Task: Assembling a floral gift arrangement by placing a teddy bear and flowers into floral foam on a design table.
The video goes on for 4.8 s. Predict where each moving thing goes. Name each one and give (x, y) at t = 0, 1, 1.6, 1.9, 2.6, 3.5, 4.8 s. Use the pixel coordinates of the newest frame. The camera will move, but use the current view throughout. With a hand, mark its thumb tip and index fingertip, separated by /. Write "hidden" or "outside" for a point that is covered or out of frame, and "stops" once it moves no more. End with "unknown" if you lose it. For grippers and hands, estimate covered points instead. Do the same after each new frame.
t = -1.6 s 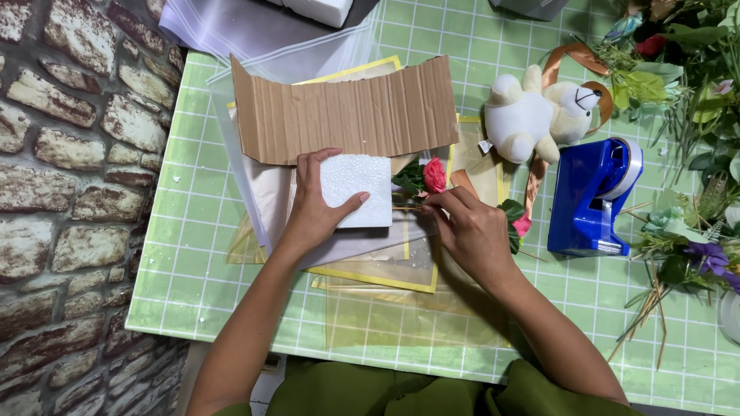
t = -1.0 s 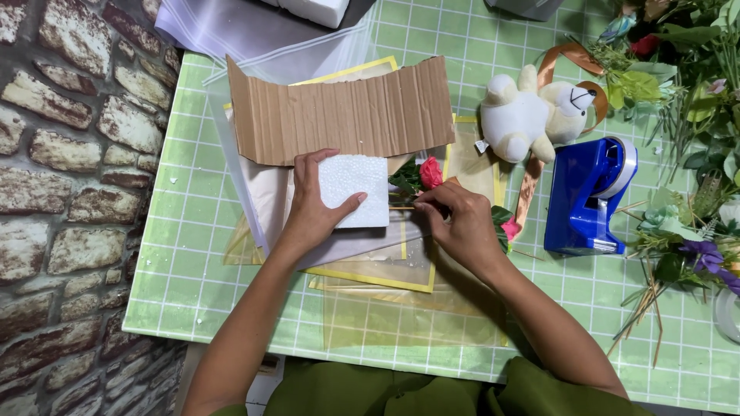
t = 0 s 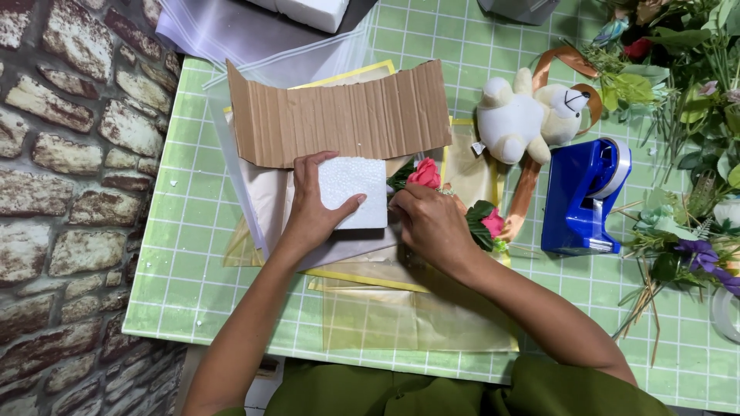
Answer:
right hand: (401, 208)/(399, 212) (434, 218)/(429, 222) (429, 211)/(425, 221) (415, 208)/(406, 220) (408, 213)/(401, 213) (430, 211)/(420, 221) (420, 216)/(405, 212)

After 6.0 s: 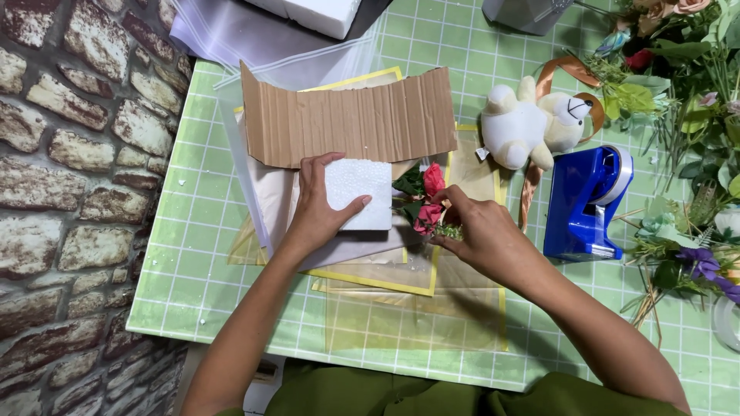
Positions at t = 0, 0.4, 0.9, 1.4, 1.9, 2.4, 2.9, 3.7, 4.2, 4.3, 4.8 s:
white foam block: (358, 194) (358, 195) (358, 195) (358, 196) (357, 195) (360, 196) (360, 193) (422, 240) (414, 247) (414, 247) (401, 258)
small pink rose sprig: (428, 217) (426, 217) (408, 209) (408, 209) (408, 208) (407, 208) (428, 204) (469, 181) (454, 187) (454, 188) (444, 200)
left hand: (370, 200)/(343, 156) (370, 200)/(343, 156) (370, 200)/(341, 156) (370, 200)/(342, 156) (370, 200)/(341, 158) (370, 200)/(343, 159) (369, 194)/(341, 158) (410, 230)/(387, 234) (415, 229)/(405, 186) (419, 216)/(402, 181) (413, 218)/(402, 206)
right hand: (441, 243)/(437, 203) (437, 271)/(441, 200) (415, 219)/(423, 206) (425, 210)/(419, 217) (422, 211)/(416, 217) (419, 214)/(420, 214) (439, 213)/(460, 168) (438, 219)/(462, 195) (434, 232)/(433, 212) (434, 232)/(431, 213) (432, 245)/(435, 218)

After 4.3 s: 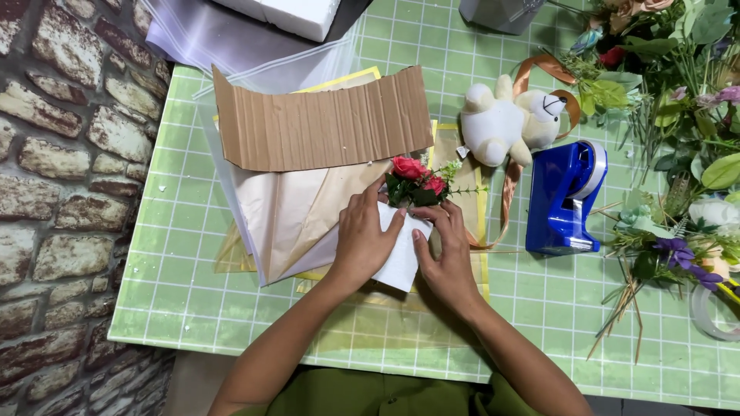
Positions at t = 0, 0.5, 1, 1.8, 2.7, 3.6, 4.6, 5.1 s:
white foam block: (397, 246) (384, 257) (388, 255) (373, 230) (330, 225) (319, 220) (339, 185) (339, 184)
small pink rose sprig: (434, 186) (425, 198) (423, 193) (427, 194) (404, 230) (367, 225) (375, 222) (365, 214)
cream teddy bear: (509, 121) (509, 121) (509, 121) (512, 123) (451, 182) (466, 176) (491, 156) (485, 169)
orange satin ribbon: (524, 76) (524, 76) (524, 76) (532, 72) (530, 118) stops
left hand: (401, 215)/(383, 181) (395, 217)/(384, 206) (415, 233)/(385, 192) (384, 268)/(400, 198) (376, 242)/(383, 197) (364, 238)/(361, 185) (372, 222)/(386, 189) (338, 216)/(376, 179)
right hand: (416, 231)/(413, 211) (415, 244)/(417, 216) (473, 209)/(473, 198) (488, 158)/(487, 156) (433, 236)/(513, 174) (454, 203)/(497, 182) (512, 189)/(532, 181) (505, 202)/(499, 152)

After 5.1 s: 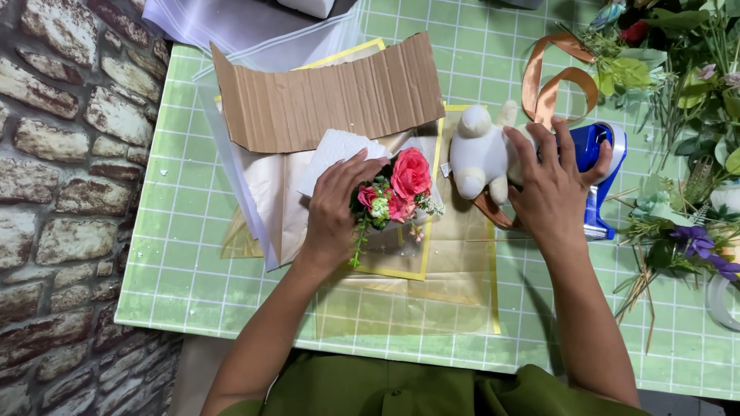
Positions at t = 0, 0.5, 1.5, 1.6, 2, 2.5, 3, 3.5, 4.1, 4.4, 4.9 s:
white foam block: (342, 169) (330, 167) (323, 176) (325, 176) (324, 178) (333, 186) (339, 185) (346, 188) stops
small pink rose sprig: (369, 200) (352, 190) (350, 198) (356, 200) (354, 198) (388, 211) (404, 206) (412, 213) stops
cream teddy bear: (495, 154) (474, 189) (445, 197) (438, 197) (433, 196) (444, 210) (440, 207) (439, 202) (441, 200) (447, 200) (450, 197)
left hand: (341, 201)/(380, 163) (380, 187)/(359, 161) (370, 194)/(349, 166) (367, 203)/(352, 169) (362, 211)/(349, 164) (363, 208)/(386, 169) (375, 224)/(354, 152) (364, 207)/(302, 152) stops
right hand: (514, 188)/(510, 135) (484, 196)/(493, 172) (438, 209)/(453, 177) (433, 210)/(447, 176) (433, 208)/(434, 182) (447, 208)/(439, 217) (455, 212)/(446, 209) (460, 212)/(443, 207) (442, 216)/(433, 211) (443, 239)/(456, 197) (461, 228)/(459, 164)

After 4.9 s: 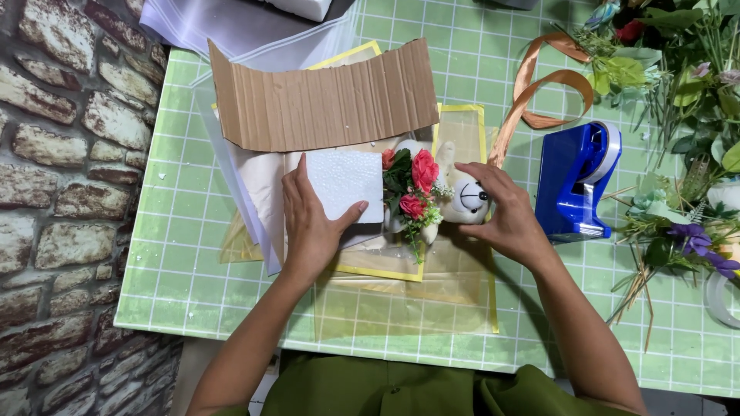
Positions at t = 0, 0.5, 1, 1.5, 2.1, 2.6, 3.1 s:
white foam block: (346, 186) (349, 196) (351, 190) (353, 199) (352, 206) stops
small pink rose sprig: (413, 208) (416, 226) (416, 203) (420, 216) (421, 225) (419, 234) (421, 235)
cream teddy bear: (447, 196) (448, 201) (449, 199) (453, 204) stops
left hand: (366, 206)/(301, 155) (370, 217)/(313, 148) (388, 229)/(385, 162) (379, 238)/(388, 175) (381, 247)/(389, 189) (376, 243)/(391, 191) (378, 243)/(399, 183)
right hand: (459, 227)/(456, 164) (476, 196)/(462, 146) (434, 146)/(421, 142) (432, 168)/(412, 157) (413, 192)/(399, 168) (412, 186)/(405, 168) (407, 184)/(401, 159)

